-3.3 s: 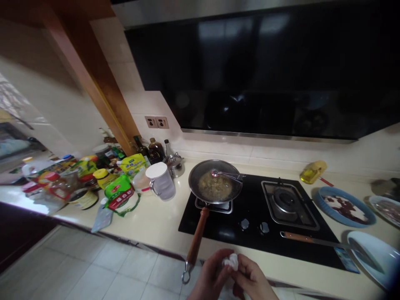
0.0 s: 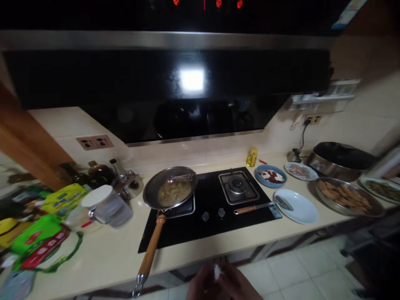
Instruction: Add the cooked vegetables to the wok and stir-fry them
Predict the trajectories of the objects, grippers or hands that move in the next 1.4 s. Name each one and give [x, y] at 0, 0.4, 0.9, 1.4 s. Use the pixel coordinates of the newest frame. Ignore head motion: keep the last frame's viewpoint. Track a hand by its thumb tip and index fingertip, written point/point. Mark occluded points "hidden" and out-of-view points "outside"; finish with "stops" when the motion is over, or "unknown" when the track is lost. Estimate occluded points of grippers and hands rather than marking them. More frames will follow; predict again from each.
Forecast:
crumpled white tissue: [217, 272] [228, 272] outside [267, 283]
right hand: [221, 277]/[214, 267] [230, 273]/[224, 271] [276, 289]/[268, 287] [272, 280]/[270, 285]

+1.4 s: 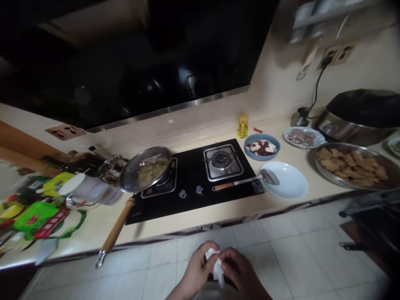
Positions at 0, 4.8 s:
crumpled white tissue: [216, 262] [300, 154]
left hand: [219, 253]/[218, 251] [303, 140]/[303, 144]

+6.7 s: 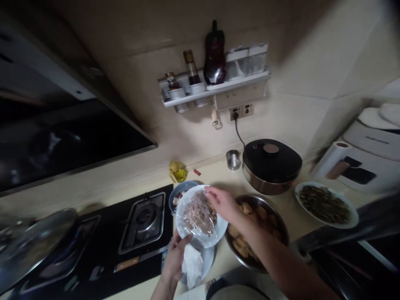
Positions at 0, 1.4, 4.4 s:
crumpled white tissue: [192, 264] [165, 202] hidden
pale plate of sliced meat: [201, 217] [212, 222] hidden
clear plastic wrap: [200, 214] [188, 183] hidden
left hand: [192, 234]/[186, 221] [175, 181]/[177, 178] unknown
right hand: [206, 194]/[204, 190] [232, 224]/[230, 210] unknown

